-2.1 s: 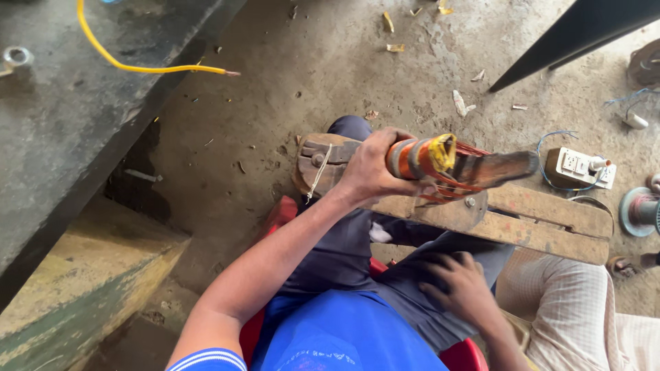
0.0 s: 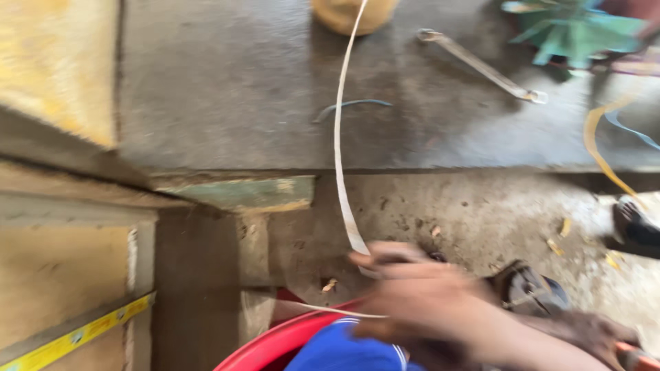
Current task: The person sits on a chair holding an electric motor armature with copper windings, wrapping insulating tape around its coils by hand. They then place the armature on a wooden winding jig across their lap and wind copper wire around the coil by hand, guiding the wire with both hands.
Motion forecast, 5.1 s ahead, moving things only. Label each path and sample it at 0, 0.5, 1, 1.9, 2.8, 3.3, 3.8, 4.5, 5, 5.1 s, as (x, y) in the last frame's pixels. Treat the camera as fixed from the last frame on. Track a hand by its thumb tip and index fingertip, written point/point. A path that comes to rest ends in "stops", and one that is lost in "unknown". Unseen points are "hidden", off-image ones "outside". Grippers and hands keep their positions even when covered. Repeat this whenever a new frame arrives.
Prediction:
wooden winding jig with copper coils: (541, 307) (557, 366) outside outside outside outside outside outside stops
long white tying strip: (339, 165) (433, 34) outside (574, 271) (457, 271) (457, 302) (437, 303) (509, 257) (508, 252) (501, 249)
left hand: outside/(646, 363) outside/(617, 353) outside/(612, 346) outside outside outside outside outside outside outside

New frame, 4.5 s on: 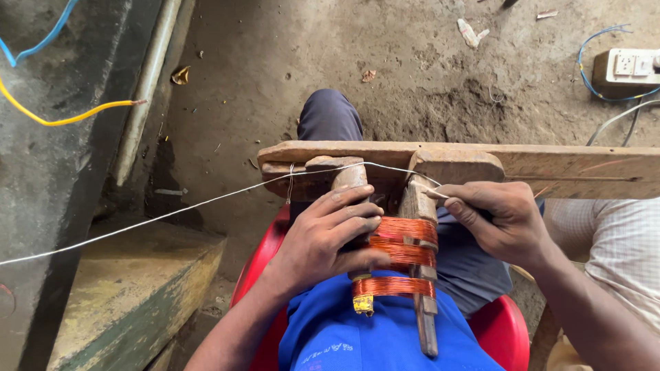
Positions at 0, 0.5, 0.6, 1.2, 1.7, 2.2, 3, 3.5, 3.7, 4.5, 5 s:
wooden winding jig with copper coils: (420, 191) (415, 190) (417, 191) (432, 190) (443, 184) (435, 183) (430, 189) (430, 189) (430, 189) (427, 196) (428, 194)
long white tying strip: (232, 193) (224, 195) (222, 195) (203, 203) (202, 206) (201, 205) (194, 210) (194, 213) (195, 212) (193, 216) (194, 226)
left hand: (386, 260)/(375, 223) (385, 238)/(372, 228) (384, 238)/(371, 230) (378, 241)/(368, 234) (373, 242)/(385, 227) (377, 242)/(386, 233) (387, 196)/(380, 187) (366, 259)/(376, 249) (369, 251)/(385, 243) (373, 238)/(390, 212) (376, 236)/(378, 217)
right hand: (451, 203)/(442, 189) (425, 218)/(402, 189) (415, 231)/(394, 208) (388, 228)/(384, 234) (385, 232)/(393, 240) (392, 231)/(379, 224) (401, 246)/(389, 220) (389, 227)/(383, 232) (390, 227)/(383, 222) (399, 266)/(389, 249) (396, 232)/(394, 220)

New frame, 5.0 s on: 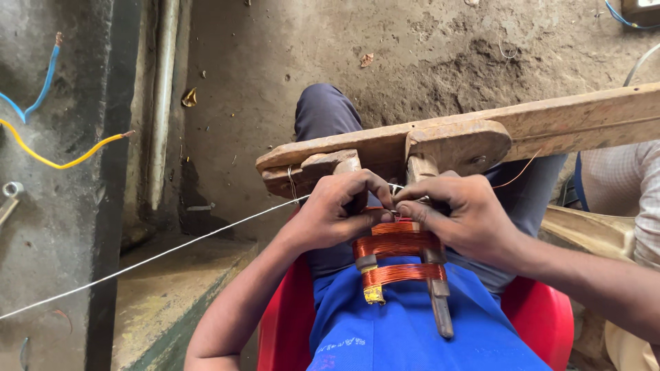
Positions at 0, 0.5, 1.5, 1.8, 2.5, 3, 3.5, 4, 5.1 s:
long white tying strip: (209, 234) (213, 235) (194, 226) (204, 249) (202, 263) (201, 261) (202, 247) (205, 258) (202, 260)
left hand: (386, 219)/(384, 200) (393, 244)/(381, 208) (389, 223)/(388, 209) (392, 206)/(386, 196) (398, 223)/(386, 210) (386, 232)/(386, 202) (378, 228)/(389, 206) (377, 232)/(387, 209) (384, 235)/(390, 221)
right hand: (405, 211)/(402, 200) (408, 220)/(401, 217) (435, 250)/(441, 259) (430, 262)/(437, 259) (415, 223)/(399, 199) (392, 196)/(394, 178) (394, 187)/(395, 176) (392, 199)/(392, 188) (386, 194)/(391, 168)

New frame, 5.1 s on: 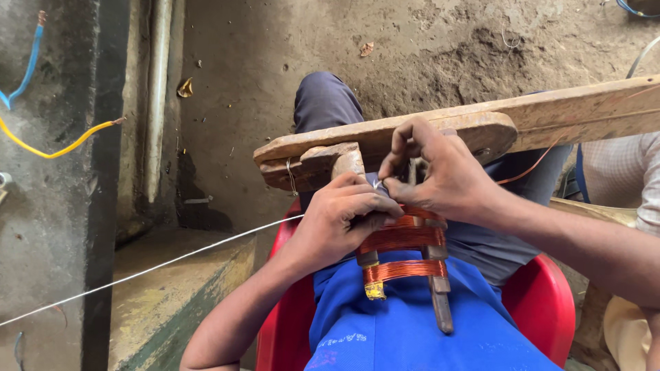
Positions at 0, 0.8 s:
right hand: (389, 183)/(395, 156) (417, 221)/(404, 202)

